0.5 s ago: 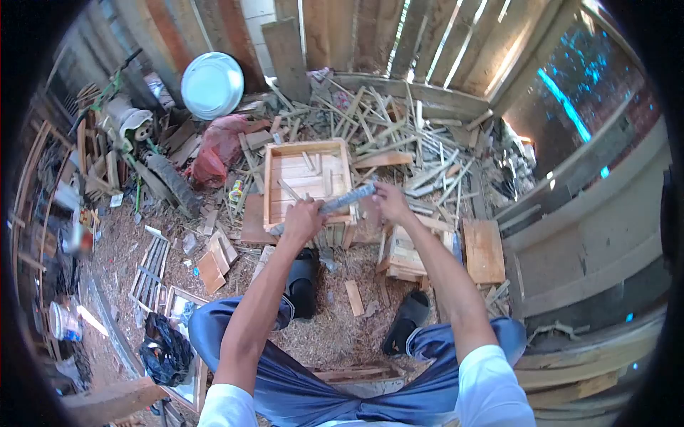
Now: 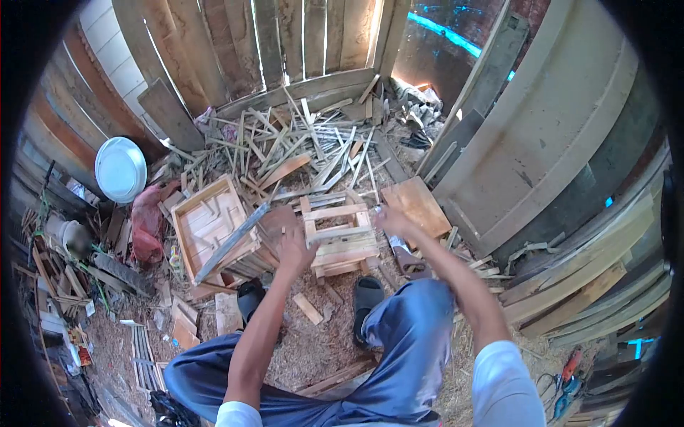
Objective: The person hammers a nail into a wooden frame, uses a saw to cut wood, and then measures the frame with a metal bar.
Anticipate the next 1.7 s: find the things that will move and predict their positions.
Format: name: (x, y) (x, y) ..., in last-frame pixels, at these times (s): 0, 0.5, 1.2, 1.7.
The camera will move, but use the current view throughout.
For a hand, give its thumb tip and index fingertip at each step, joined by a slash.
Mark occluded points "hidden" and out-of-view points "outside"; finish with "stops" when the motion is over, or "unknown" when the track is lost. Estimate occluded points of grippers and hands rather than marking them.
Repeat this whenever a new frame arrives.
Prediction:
slatted wooden frame: (340, 234) (335, 215) (333, 196) (333, 196)
hand saw: (400, 251) (400, 251) (396, 237) (394, 244)
left hand: (313, 241)/(301, 225) (324, 227)/(317, 226) (377, 249)/(376, 244) (406, 261)/(397, 254)
right hand: (371, 220)/(376, 219) (363, 226)/(366, 215) (411, 243)/(416, 243) (410, 259)/(407, 263)

